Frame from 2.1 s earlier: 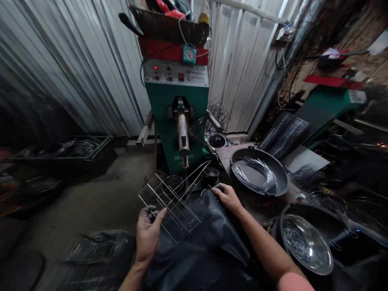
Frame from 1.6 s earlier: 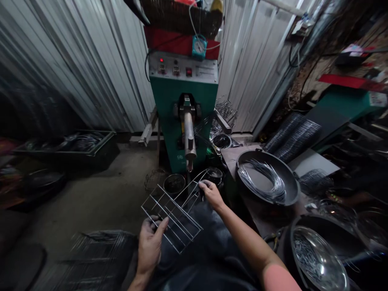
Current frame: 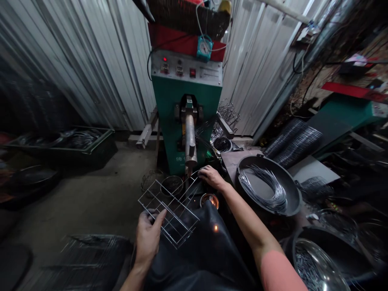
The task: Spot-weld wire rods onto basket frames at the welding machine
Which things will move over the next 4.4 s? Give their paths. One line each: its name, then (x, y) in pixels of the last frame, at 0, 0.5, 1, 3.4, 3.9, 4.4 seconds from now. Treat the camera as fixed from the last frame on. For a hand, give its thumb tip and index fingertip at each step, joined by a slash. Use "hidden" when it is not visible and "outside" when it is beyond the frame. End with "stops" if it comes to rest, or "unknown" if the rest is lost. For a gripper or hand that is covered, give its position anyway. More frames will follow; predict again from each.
wire basket frame with arched handle: (170, 210) (168, 207) (165, 204) (61, 273) (76, 266) (76, 266)
left hand: (164, 209)/(156, 209) (163, 207)/(154, 207) (159, 201)/(150, 201) outside/(82, 283) (77, 286)/(86, 285) outside/(1, 283)

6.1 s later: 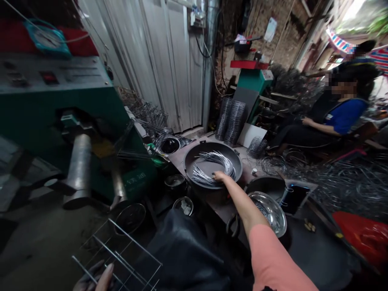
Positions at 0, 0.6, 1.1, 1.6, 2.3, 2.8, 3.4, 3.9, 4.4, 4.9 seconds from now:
rectangular wire basket frame: hidden hidden (116, 266) (114, 271) (104, 276) (94, 264) (84, 252) (92, 241) (99, 238) (97, 237)
pair of curved wire rods: hidden hidden hidden (216, 157) (213, 152) (200, 145) (135, 192) (144, 191) (140, 203) (136, 201)
right hand: (211, 178)/(212, 176) (211, 180)/(213, 179) (220, 176)/(218, 175) (220, 159)/(219, 159) (225, 146)/(224, 144) (212, 144)/(212, 143) (144, 191)/(146, 190) (155, 193)/(155, 192) (146, 193)/(146, 195) (140, 193)/(139, 195)

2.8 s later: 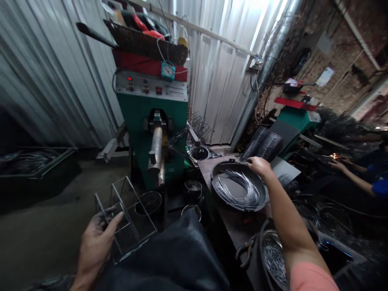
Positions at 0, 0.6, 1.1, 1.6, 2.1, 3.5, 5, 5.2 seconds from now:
rectangular wire basket frame: (141, 221) (136, 209) (142, 203) (147, 203) stops
pair of curved wire rods: (235, 162) (177, 180) (180, 183) (176, 191) (173, 188) (174, 185) (175, 186) (180, 186)
right hand: (246, 165)/(246, 164) (184, 182)/(184, 183) (188, 188)/(187, 187) (183, 185)/(181, 186) (178, 183)/(176, 184) (180, 181)/(179, 185) (181, 184)/(181, 184) (190, 185)/(189, 180)

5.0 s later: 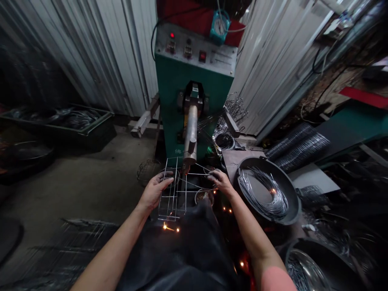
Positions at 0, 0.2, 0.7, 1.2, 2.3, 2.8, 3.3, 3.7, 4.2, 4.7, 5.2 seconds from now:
rectangular wire basket frame: (173, 190) (174, 189) (176, 189) (177, 188) (177, 182) (176, 182) (176, 182) (155, 208) (140, 270) (151, 268) (172, 222)
pair of curved wire rods: (202, 177) (206, 177) (208, 179) (201, 178) (199, 172) (199, 173) (199, 174) (188, 195) (191, 170) (200, 175) (212, 197)
left hand: (175, 178)/(173, 173) (175, 179)/(173, 173) (176, 179)/(173, 173) (175, 179)/(172, 174) (175, 172)/(171, 168) (175, 171)/(172, 167) (175, 171)/(173, 166) (147, 201)/(145, 194) (117, 246)/(117, 243) (133, 231)/(152, 228) (147, 249)/(146, 231)
right hand: (210, 176)/(208, 176) (217, 179)/(216, 173) (228, 183)/(224, 177) (206, 180)/(204, 179) (205, 170)/(203, 171) (205, 170)/(203, 171) (205, 171)/(204, 171) (205, 198)/(204, 190) (200, 255)/(189, 238) (194, 281)/(187, 274) (195, 236)/(189, 237)

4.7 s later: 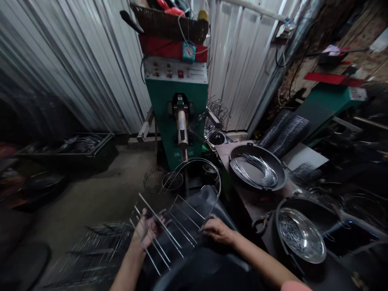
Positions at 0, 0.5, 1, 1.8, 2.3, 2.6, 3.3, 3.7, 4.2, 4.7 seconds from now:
rectangular wire basket frame: (170, 233) (179, 194) (175, 191) (180, 177) (182, 174) (182, 174) (182, 176) (181, 172) (178, 170) (178, 170)
pair of curved wire rods: (195, 162) (206, 173) (198, 174) (195, 165) (196, 163) (196, 162) (198, 163) (196, 162) (194, 159) (193, 159)
left hand: (151, 211)/(165, 208) (164, 209)/(161, 203) (173, 190)/(167, 187) (176, 171)/(170, 167) (178, 167)/(173, 163) (178, 166)/(174, 163) (178, 165)/(175, 162) (178, 166)/(174, 164) (176, 163)/(171, 165) (175, 161)/(171, 162)
right hand: (204, 234)/(198, 234) (198, 202)/(194, 205) (200, 173)/(200, 168) (191, 162)/(194, 163) (192, 159)/(195, 161) (193, 158)/(195, 160) (197, 162)/(201, 164) (195, 164)/(199, 164) (193, 160)/(197, 161) (192, 158)/(196, 159)

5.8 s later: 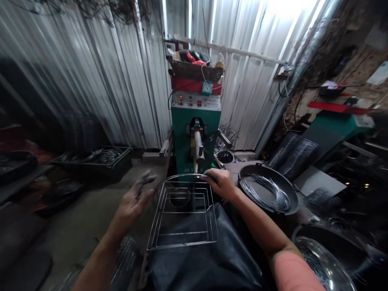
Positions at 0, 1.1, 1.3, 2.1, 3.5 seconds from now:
rectangular wire basket frame: (183, 225) (195, 252) (195, 248) (199, 246) (198, 247)
pair of curved wire rods: (185, 175) (197, 179) stops
left hand: (154, 189)/(151, 176) (186, 185)/(193, 178) stops
right hand: (202, 177)/(202, 179) (207, 183)/(202, 180) (204, 180)/(200, 179) (204, 180)/(202, 180) (205, 177)/(210, 183)

